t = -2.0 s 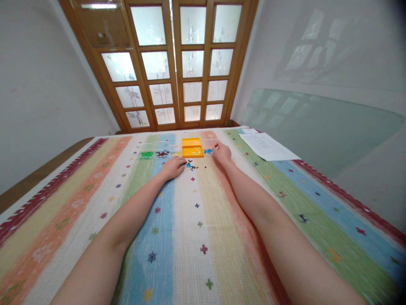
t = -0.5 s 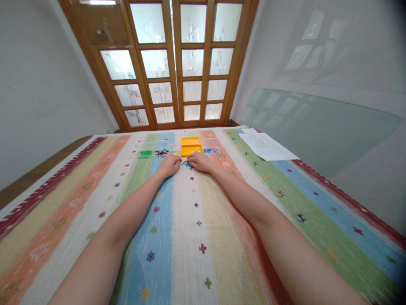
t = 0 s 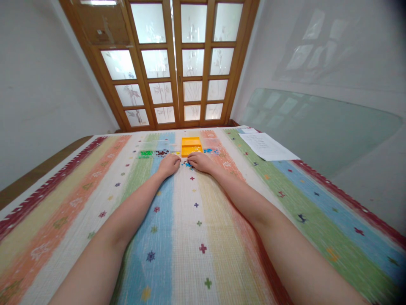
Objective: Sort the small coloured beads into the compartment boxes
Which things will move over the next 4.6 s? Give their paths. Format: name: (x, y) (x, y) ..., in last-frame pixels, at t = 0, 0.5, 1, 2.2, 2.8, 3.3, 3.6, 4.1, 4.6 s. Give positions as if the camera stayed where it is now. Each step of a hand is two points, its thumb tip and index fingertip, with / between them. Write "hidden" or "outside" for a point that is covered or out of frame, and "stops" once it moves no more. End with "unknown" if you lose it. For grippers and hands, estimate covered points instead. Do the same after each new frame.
small blue bead: hidden hidden hidden hidden hidden hidden (187, 162) (188, 160) (199, 149)
right hand: (189, 162)/(186, 163) (192, 158)/(190, 158) (184, 166)/(183, 167) (189, 162)/(188, 163) (189, 161)/(188, 163) (190, 164)/(188, 164) (188, 164)/(187, 165) (189, 163)/(188, 163) (201, 150)/(199, 147)

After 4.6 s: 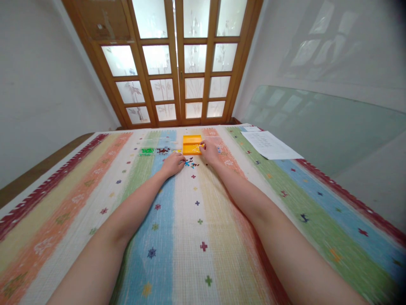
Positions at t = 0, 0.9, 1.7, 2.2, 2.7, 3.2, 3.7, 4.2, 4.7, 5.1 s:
small dark brown bead: hidden hidden (184, 162) (182, 160) (181, 158) (178, 157) (161, 150) hidden hidden hidden
small blue bead: hidden hidden hidden hidden hidden hidden hidden hidden (185, 163) (192, 152)
left hand: (184, 162)/(186, 163) (188, 166)/(189, 167) (182, 165)/(185, 165) (180, 163)/(184, 163) (180, 161)/(182, 161) (178, 158)/(179, 159) (161, 150)/(162, 147) (161, 151)/(162, 146) (166, 152)/(169, 149) (179, 158)/(183, 157)
right hand: (202, 148)/(201, 145) (197, 153)/(194, 153) (190, 166)/(189, 167) (190, 166)/(189, 168) (190, 165)/(189, 167) (191, 166)/(189, 167) (194, 156)/(192, 157) (200, 150)/(195, 145) (185, 164)/(184, 164) (194, 153)/(192, 154)

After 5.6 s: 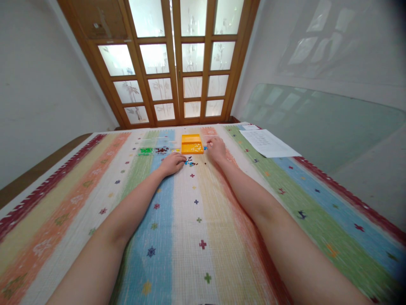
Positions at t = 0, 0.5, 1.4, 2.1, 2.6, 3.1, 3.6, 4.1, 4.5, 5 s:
small dark brown bead: hidden (181, 157) (174, 153) (180, 156) (174, 155) (170, 153) (159, 149) hidden hidden hidden
small blue bead: hidden hidden hidden hidden hidden hidden (190, 161) (197, 149) (210, 145) (210, 144)
left hand: (183, 163)/(188, 162) (180, 160)/(185, 159) (173, 155)/(175, 155) (179, 159)/(182, 159) (173, 158)/(175, 159) (169, 156)/(171, 156) (159, 151)/(160, 147) (174, 154)/(177, 152) (184, 161)/(187, 161) (187, 163)/(190, 161)
right hand: (210, 145)/(207, 144) (197, 155)/(194, 155) (197, 153)/(194, 153) (197, 151)/(193, 151) (195, 152)/(192, 154) (192, 161)/(191, 164) (192, 163)/(191, 164) (199, 151)/(197, 151) (211, 145)/(210, 146) (212, 146)/(210, 146)

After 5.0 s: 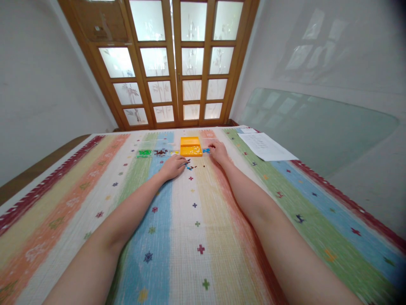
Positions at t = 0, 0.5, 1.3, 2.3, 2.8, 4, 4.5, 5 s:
small blue bead: hidden hidden hidden hidden (188, 167) (212, 148) (212, 148) hidden
left hand: (185, 166)/(189, 164) (205, 176)/(209, 170) (180, 159)/(184, 155) (171, 161)/(174, 159) (176, 165)/(179, 165) (186, 174)/(193, 173) stops
right hand: (211, 149)/(208, 149) (210, 148)/(208, 147) (209, 149)/(206, 149) (195, 170)/(192, 170) (192, 170)/(191, 171) (213, 147)/(212, 148) (214, 150)/(212, 150) (209, 147)/(210, 152)

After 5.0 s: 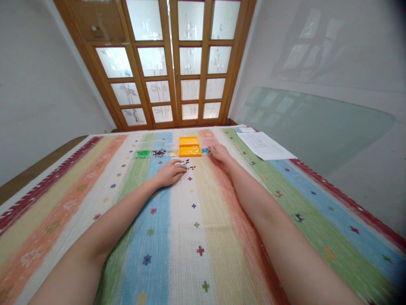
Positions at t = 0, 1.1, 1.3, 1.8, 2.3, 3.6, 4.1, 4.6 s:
left hand: (183, 173)/(189, 173) (184, 174)/(189, 173) (184, 174)/(189, 173) (184, 174)/(189, 173) (184, 174)/(190, 173) (169, 156)/(174, 153) (157, 152)/(160, 148) (161, 153)/(162, 149)
right hand: (208, 147)/(209, 152) (208, 148)/(211, 153) (207, 149)/(210, 154) (210, 147)/(211, 152) (208, 148)/(209, 153) (200, 151)/(197, 151) (196, 154)/(194, 154) (193, 160)/(190, 161)

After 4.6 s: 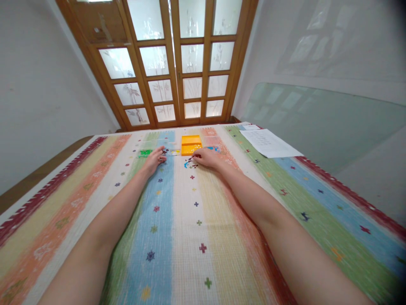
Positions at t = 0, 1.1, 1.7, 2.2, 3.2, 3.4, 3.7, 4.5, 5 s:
small dark brown bead: hidden (185, 160) (182, 156) (164, 151) hidden hidden hidden hidden hidden
small blue bead: hidden hidden hidden (186, 165) (204, 145) (213, 143) (215, 143) hidden hidden
small dark brown bead: hidden hidden hidden hidden hidden hidden (190, 160) (182, 155) (165, 149)
left hand: (164, 152)/(165, 148) (183, 163)/(187, 162) (181, 158)/(182, 159) (163, 151)/(164, 152) (180, 159)/(181, 160) (184, 161)/(187, 160) (189, 165)/(193, 163) (180, 157)/(185, 155) (165, 152)/(167, 149)
right hand: (195, 158)/(192, 160) (214, 144)/(211, 144) (196, 153)/(194, 155) (186, 168)/(188, 167) (205, 147)/(203, 148) (214, 144)/(211, 143) (216, 144)/(213, 142) (212, 145)/(209, 145) (200, 151)/(198, 152)

